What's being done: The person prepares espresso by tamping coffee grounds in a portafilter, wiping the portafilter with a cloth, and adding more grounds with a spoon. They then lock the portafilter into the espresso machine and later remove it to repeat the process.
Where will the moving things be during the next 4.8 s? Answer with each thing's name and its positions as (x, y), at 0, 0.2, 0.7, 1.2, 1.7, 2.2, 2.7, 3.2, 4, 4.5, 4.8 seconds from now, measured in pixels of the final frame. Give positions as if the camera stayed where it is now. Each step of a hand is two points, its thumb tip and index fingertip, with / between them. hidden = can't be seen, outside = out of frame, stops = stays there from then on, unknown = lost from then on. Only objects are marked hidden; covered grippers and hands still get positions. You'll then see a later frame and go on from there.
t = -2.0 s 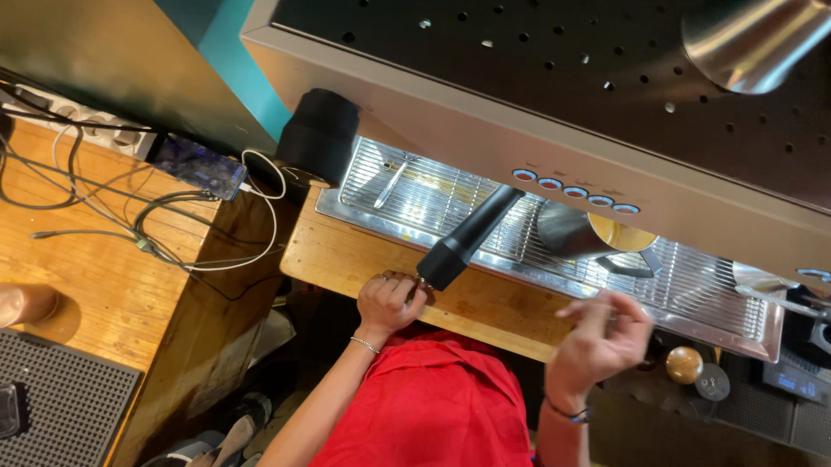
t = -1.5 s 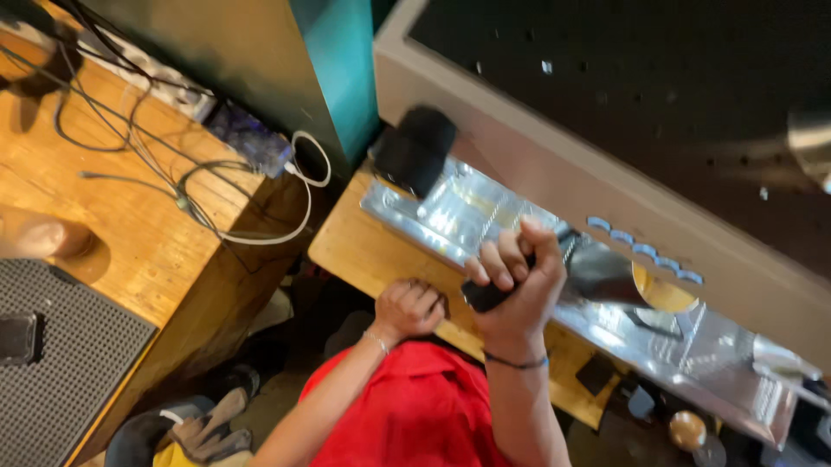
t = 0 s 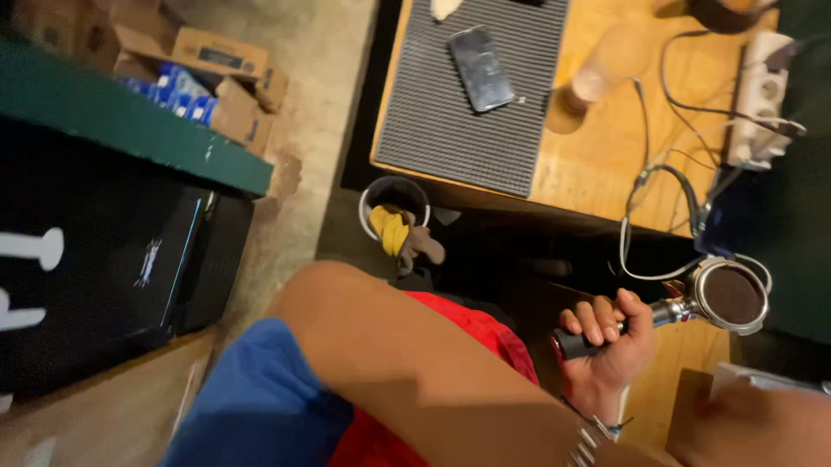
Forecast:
spouted portafilter with black handle: (675, 310) (619, 279) (481, 258) (412, 231) (411, 235) (413, 232) (437, 245) (439, 263) (426, 252) (447, 285) (441, 275)
brown and yellow cloth: (405, 237) (405, 237) (396, 248) (327, 302) (321, 286) (329, 276) (351, 256) (395, 223) (392, 246) (409, 234) (408, 249)
left hand: outside (507, 215)/(491, 197) (378, 254)/(376, 257) (284, 302)/(316, 286) (271, 303)/(304, 278) (287, 282)/(313, 285) (326, 276)/(347, 279) (395, 240)/(361, 195) (348, 219)/(353, 200) (385, 255)/(410, 234) (379, 243)/(401, 233)
right hand: (621, 295)/(622, 322) (566, 289)/(576, 313) (451, 299)/(466, 309) (407, 267)/(414, 255) (408, 270)/(417, 262) (405, 266)/(414, 259) (418, 276)/(419, 280) (404, 291)/(411, 285) (399, 296)/(404, 298) (417, 320)/(417, 316) (410, 322)/(411, 322)

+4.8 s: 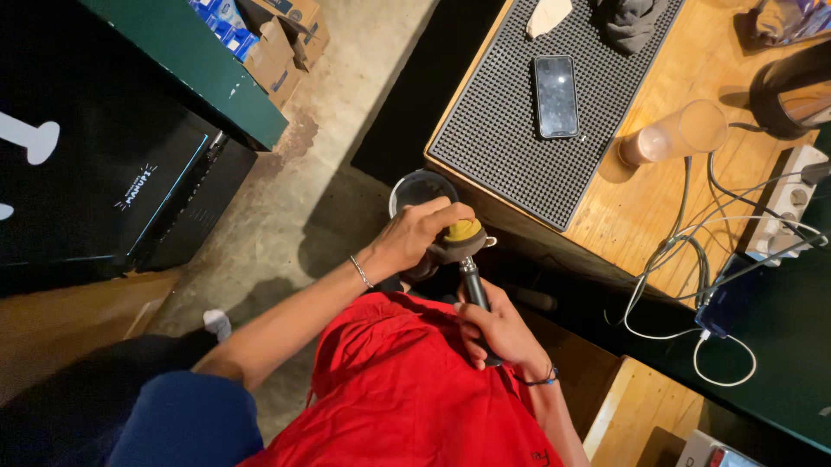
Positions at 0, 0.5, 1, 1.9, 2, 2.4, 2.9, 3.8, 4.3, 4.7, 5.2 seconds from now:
spouted portafilter with black handle: (470, 272) (473, 258) (481, 251) (541, 290) (572, 310) (625, 436) outside outside outside outside outside
brown and yellow cloth: (457, 237) (419, 240) (453, 246) (425, 247) (425, 249) (409, 234) (409, 234) hidden hidden hidden hidden
left hand: (448, 222)/(475, 221) (421, 208)/(422, 189) (440, 240)/(453, 229) (426, 206)/(432, 190) (431, 223)/(438, 207) (518, 322)/(556, 328) outside outside outside outside outside
right hand: (451, 310)/(452, 310) (455, 305)/(457, 298) (463, 305)/(464, 294) (497, 361)/(506, 346) (511, 380)/(521, 367) (514, 440)/(527, 442) outside outside outside outside outside

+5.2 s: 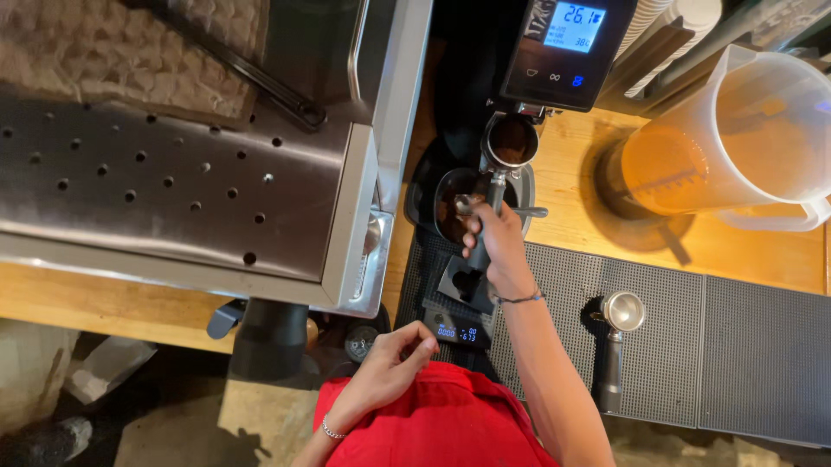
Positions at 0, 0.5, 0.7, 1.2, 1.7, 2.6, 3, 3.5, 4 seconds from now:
black-handled steel portafilter: (500, 179) (504, 291) (500, 328) (509, 307) (494, 296) stops
metal coffee spoon: (510, 210) (510, 210) (510, 210) (510, 210) (510, 210) (519, 207) (509, 223) (540, 250) (539, 267)
black metal dosing ring: (512, 140) (509, 261) (499, 299) (504, 282) (465, 278) stops
left hand: (435, 340)/(427, 357) (425, 247)/(438, 188) (458, 268)/(497, 212) (418, 286)/(457, 265) (378, 308)/(422, 296) (370, 316)/(415, 310) (376, 312)/(418, 309) (379, 309)/(413, 306) (380, 312)/(412, 305)
right hand: (470, 204)/(471, 205) (487, 322)/(494, 338) (484, 357)/(490, 366) (502, 336)/(512, 345) (497, 324)/(506, 312) (538, 215)/(536, 207) (529, 219)/(526, 217) (571, 251)/(569, 248) (582, 281)/(578, 274)

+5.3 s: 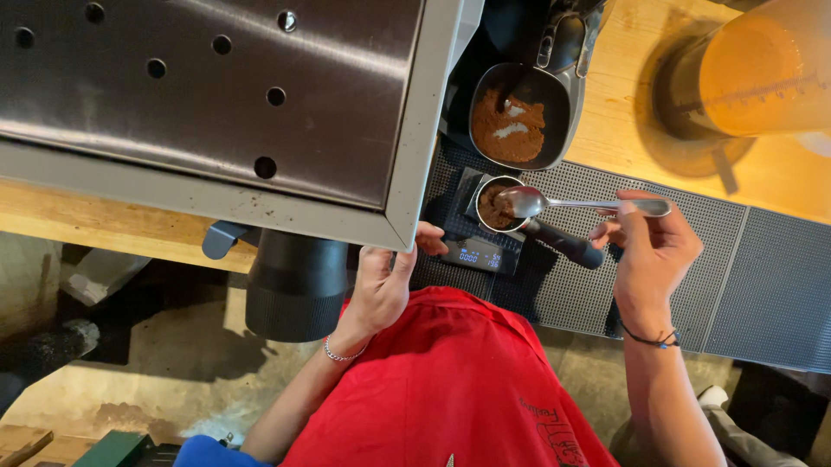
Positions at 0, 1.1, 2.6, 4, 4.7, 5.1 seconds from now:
black-handled steel portafilter: (532, 227) (532, 227) (532, 227) (381, 337) (306, 327) (323, 318)
metal coffee spoon: (582, 204) (552, 105) (544, 119) stops
black metal dosing ring: (503, 204) (503, 204) (503, 204) (373, 313) (300, 303) (322, 294)
left hand: (410, 240)/(441, 235) (418, 243)/(447, 239) (422, 253)/(448, 248) (285, 355)/(296, 343) (244, 371)/(257, 357) (333, 371)/(348, 341)
right hand: (626, 201)/(617, 205) (586, 110)/(578, 101) (601, 143)/(602, 131) (374, 348)/(381, 354) (302, 343)/(314, 337) (310, 331)/(315, 336)

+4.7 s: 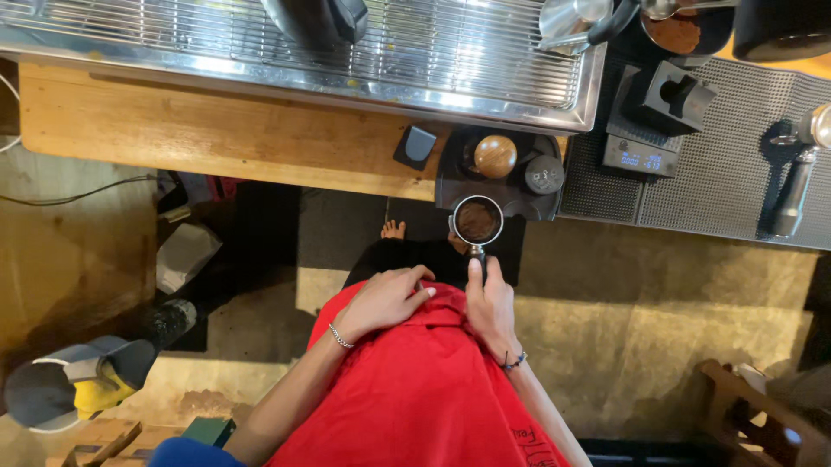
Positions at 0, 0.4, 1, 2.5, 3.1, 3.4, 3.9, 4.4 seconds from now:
black-handled steel portafilter: (476, 248) (475, 248) (466, 249) (460, 245) stops
black metal dosing ring: (478, 219) (482, 218) (483, 226) (595, 205) stops
round black coffee distributor: (544, 174) (544, 174) (544, 174) (483, 222) (472, 219) stops
left hand: (431, 290)/(433, 280) (487, 301)/(483, 279) (482, 286)/(474, 294) stops
right hand: (477, 263)/(476, 263) (474, 255)/(473, 264) (468, 253)/(493, 202) (500, 240)/(463, 210) (466, 190)/(514, 219) (488, 237)/(443, 218) (488, 234)/(445, 215) (457, 242)/(458, 201)

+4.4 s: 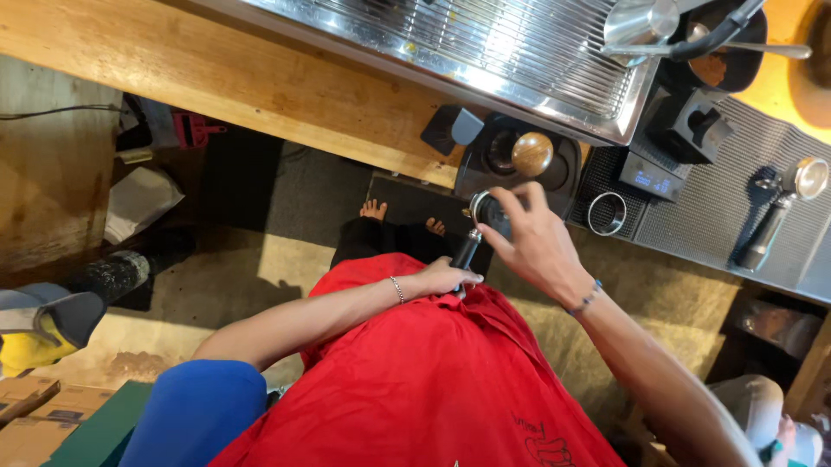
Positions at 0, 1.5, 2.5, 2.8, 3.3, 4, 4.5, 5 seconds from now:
black-handled steel portafilter: (475, 235) (473, 244) (478, 232) (485, 237) (470, 285) (512, 171) outside outside
round black coffee distributor: (496, 211) (573, 181) stops
wooden-handled tamper: (531, 153) (492, 203) (534, 152) stops
left hand: (480, 281)/(473, 287) (478, 284)/(465, 285) (483, 281)/(479, 282) (495, 307)/(488, 304) (519, 335)/(528, 312) (382, 172)/(379, 233) (248, 95)/(294, 171) (290, 70)/(327, 145)
right hand: (484, 233)/(492, 191) (483, 222)/(489, 219) (539, 195)/(550, 146) (455, 252)/(454, 266) (460, 342)/(475, 362) (465, 218)/(475, 212) outside outside

